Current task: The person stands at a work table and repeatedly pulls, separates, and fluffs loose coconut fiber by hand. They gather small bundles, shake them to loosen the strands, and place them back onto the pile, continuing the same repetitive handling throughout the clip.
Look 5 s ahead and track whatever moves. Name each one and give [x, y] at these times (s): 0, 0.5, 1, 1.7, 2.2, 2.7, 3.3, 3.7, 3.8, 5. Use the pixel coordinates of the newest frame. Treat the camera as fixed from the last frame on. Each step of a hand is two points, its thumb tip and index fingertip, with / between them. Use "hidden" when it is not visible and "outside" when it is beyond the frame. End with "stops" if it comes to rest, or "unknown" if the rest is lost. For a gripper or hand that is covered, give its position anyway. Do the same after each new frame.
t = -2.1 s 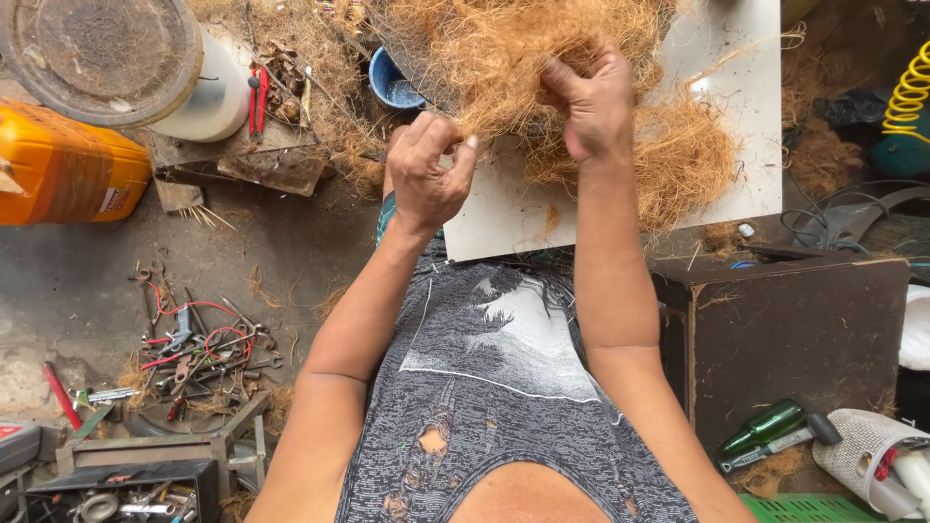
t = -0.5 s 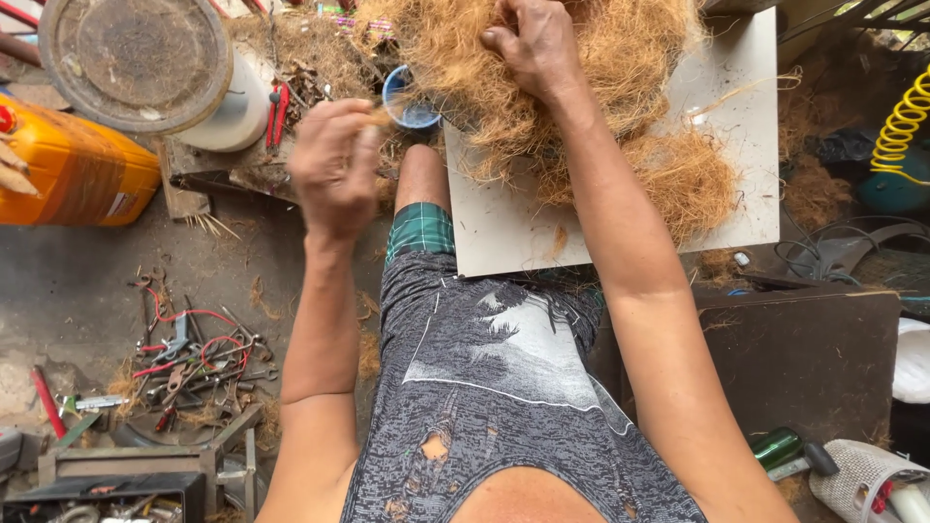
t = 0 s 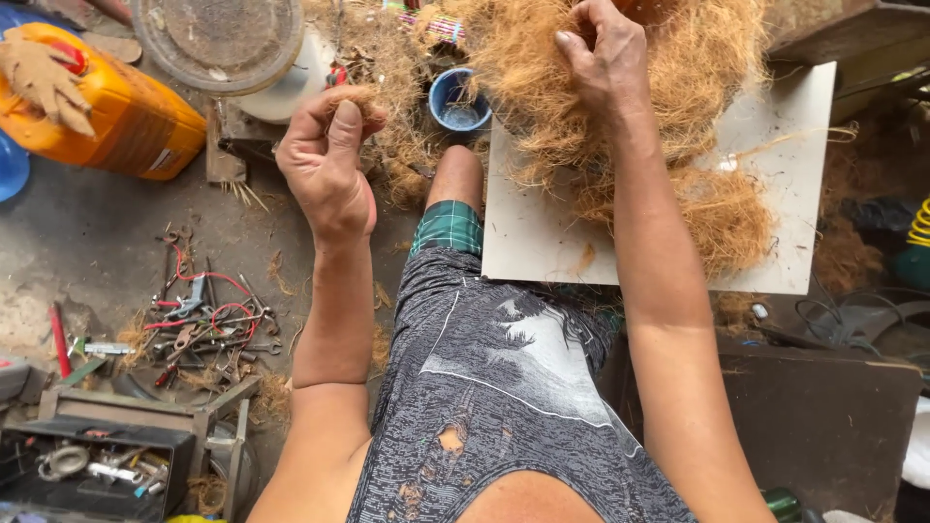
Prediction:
small tuft of coconut fiber: [353, 102] [306, 99] [649, 186] [642, 205] [642, 188] hidden hidden hidden hidden hidden
bundle of coconut fiber: hidden hidden hidden hidden [710, 183] [906, 198] [686, 153] [619, 104] [614, 107] [608, 113]
loose pile of coconut fiber: [715, 218] [715, 218] [715, 218] [715, 218] [736, 222] [737, 216] [751, 219] stops
left hand: [349, 107]/[357, 95] [294, 158]/[276, 110] [634, 188]/[631, 185] [624, 250]/[648, 235] [623, 246]/[645, 234] [660, 221]/[697, 188] [672, 136]/[657, 144] [606, 120]/[596, 118] [597, 108]/[595, 106] [576, 93]/[563, 70]
right hand: [565, 35]/[572, 34] [489, 104]/[506, 45] [645, 200]/[647, 163] [749, 233]/[756, 216] [682, 184]/[675, 172] outside [734, 141]/[723, 138] [632, 102]/[629, 102] [632, 102]/[626, 105] [654, 98]/[656, 109]

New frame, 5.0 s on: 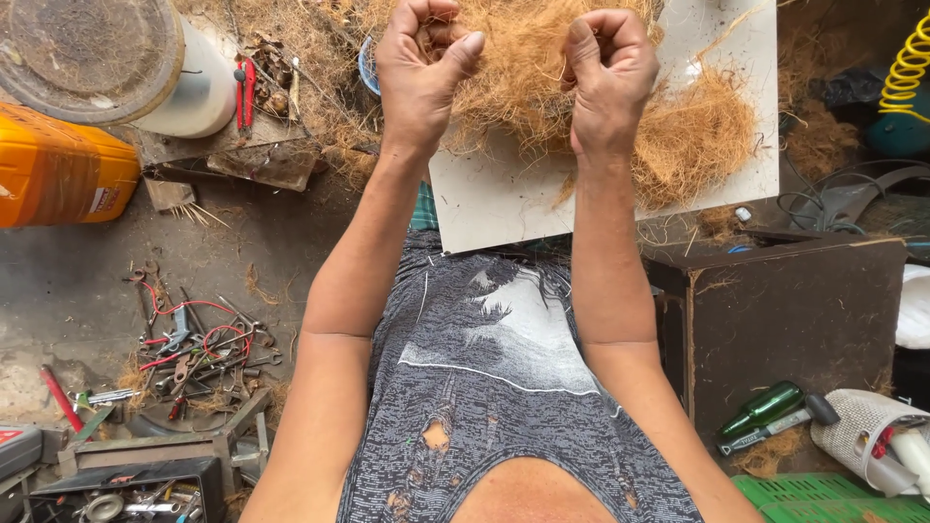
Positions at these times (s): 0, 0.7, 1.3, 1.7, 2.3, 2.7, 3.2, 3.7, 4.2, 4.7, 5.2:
bundle of coconut fiber: [520, 51] [514, 46] [508, 48] [508, 45] [523, 50] [533, 49] [584, 42] [579, 56] [555, 68] [613, 64] [565, 38]
left hand: [479, 36]/[457, 12] [516, 46]/[503, 51] [477, 16]/[454, 3] [495, 63]/[476, 22] [486, 58]/[484, 33] [481, 49]/[472, 50] [474, 154]/[484, 149] [523, 102]/[534, 97] [521, 85]/[526, 94] [499, 131]/[504, 136] [527, 202]/[516, 176]
right hand: [566, 23]/[572, 35] [525, 31]/[519, 46] [545, 35]/[529, 12] [527, 39]/[533, 36] [544, 30]/[550, 39] [570, 16]/[573, 21] [611, 15]/[619, 8] [570, 43]/[585, 37] [545, 60]/[558, 56] [604, 47]/[613, 45] [574, 41]/[576, 18]

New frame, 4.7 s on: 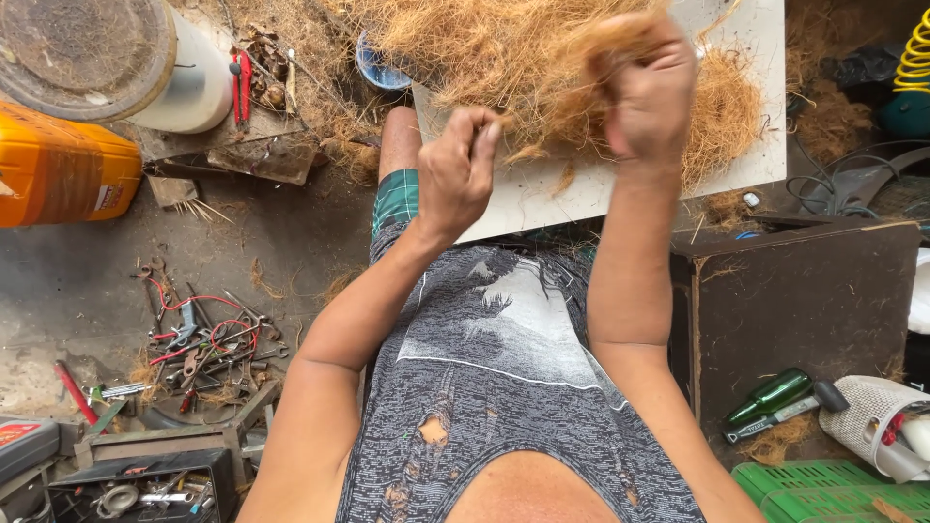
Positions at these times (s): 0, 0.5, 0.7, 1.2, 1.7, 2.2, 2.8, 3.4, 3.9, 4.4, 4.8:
bundle of coconut fiber: [603, 55] [555, 30] [510, 40] [524, 58] [510, 58] [508, 53] [514, 53] [528, 45] [542, 52] [529, 66] [538, 44]
left hand: [491, 126]/[496, 132] [523, 197]/[512, 171] [475, 123]/[462, 138] [497, 68]/[489, 75] [481, 50]/[468, 44] [464, 33]/[465, 23] [524, 73]/[525, 20] [537, 99]/[547, 42] [515, 104]/[522, 99] [483, 52]/[484, 38] [539, 89]/[538, 84]
right hand: [595, 37]/[604, 35] [566, 31]/[566, 8] [531, 42]/[542, 20] [535, 29]/[540, 42] [523, 45]/[529, 51] [529, 24]/[533, 26] [546, 120]/[553, 88] [576, 76]/[568, 84] [593, 98]/[585, 83] [539, 136]/[536, 133] [553, 97]/[548, 105]

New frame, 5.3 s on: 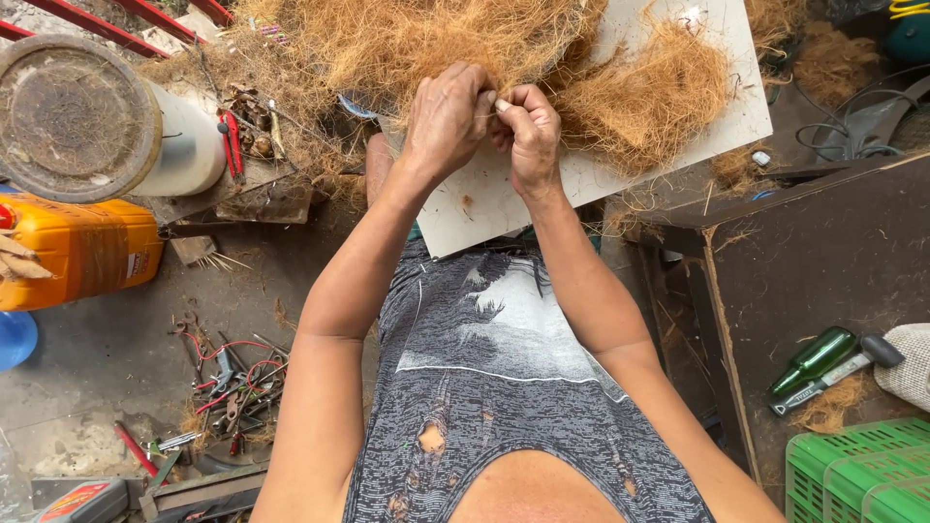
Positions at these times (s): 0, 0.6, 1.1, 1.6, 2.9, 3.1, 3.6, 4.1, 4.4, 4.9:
bundle of coconut fiber: hidden hidden hidden hidden [686, 66] [681, 68] [871, 46] [637, 64] [547, 77] [493, 67]
loose pile of coconut fiber: [651, 94] [651, 94] [651, 94] [662, 94] [662, 69] [652, 60] [650, 65] [668, 72] stops
left hand: [486, 89]/[486, 104] [489, 92]/[485, 104] [462, 58]/[465, 65] [546, 109]/[569, 96] [676, 117]/[684, 59] [620, 101]/[644, 88] [587, 84]/[623, 35] [623, 77]/[619, 63] [522, 69]/[513, 71] [439, 43]/[448, 43]
right hand: [500, 103]/[503, 110] [500, 99]/[499, 104] [508, 109]/[502, 117] [644, 123]/[655, 95] [717, 76]/[709, 51] [742, 74]/[734, 53] [886, 59]/[879, 30] [665, 54]/[662, 43] [576, 47]/[572, 46] [540, 13]/outside

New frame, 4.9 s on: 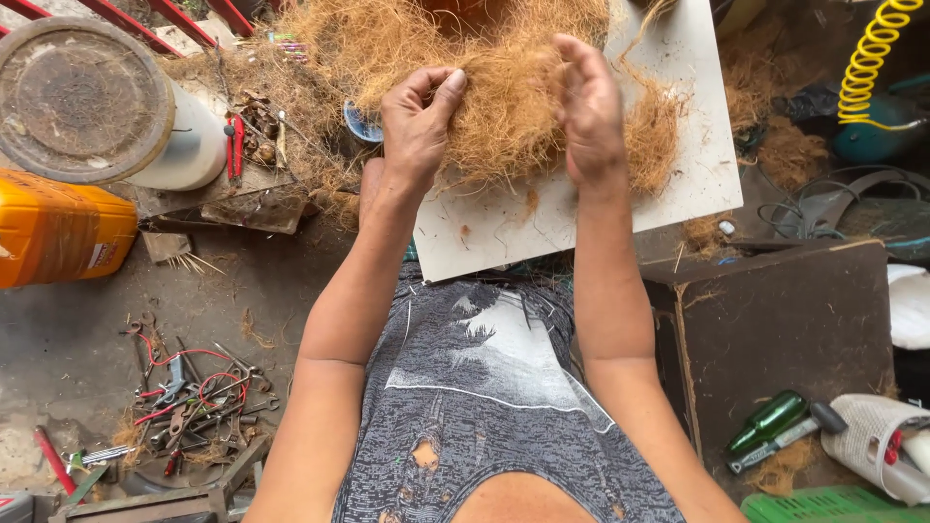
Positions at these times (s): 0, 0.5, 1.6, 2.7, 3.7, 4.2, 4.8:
bundle of coconut fiber: [506, 105] [515, 92] [552, 101] [529, 92] [546, 107] [534, 115] [528, 112]
left hand: [459, 77]/[467, 78] [470, 68]/[461, 61] [553, 102]/[548, 107] [479, 43]/[482, 48] [526, 83]/[522, 81] [537, 78]/[527, 80] [505, 61]/[499, 58]
right hand: [555, 65]/[548, 43] [582, 65]/[570, 77] [604, 66]/[576, 73] [580, 58]/[581, 66] [575, 82]/[574, 58] [563, 71]/[556, 86] [560, 78]/[567, 76]

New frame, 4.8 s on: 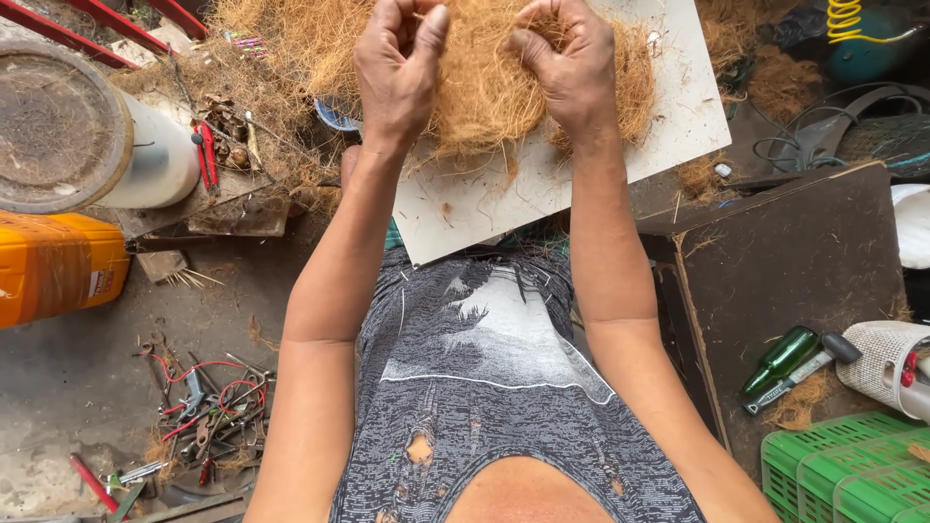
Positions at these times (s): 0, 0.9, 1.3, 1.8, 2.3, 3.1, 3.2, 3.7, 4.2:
bundle of coconut fiber: [480, 76] [461, 66] [458, 68] [448, 77] [341, 54] [341, 41] [344, 43] [342, 43] [419, 72]
left hand: [442, 22]/[439, 21] [461, 82]/outside [449, 96]/[389, 3] [414, 50]/[403, 44] [260, 32]/[256, 48] [367, 65]/[314, 3] [363, 71]/[318, 3] [299, 65]/[224, 28] [413, 149]/[388, 131]
right hand: [508, 34]/[516, 30] [495, 62]/[511, 48] [507, 69]/[521, 31] [474, 53]/[478, 37] [397, 11]/[386, 5] [385, 82]/[394, 85] [376, 36]/[393, 51] [396, 11]/[413, 25] [451, 17]/[442, 18]

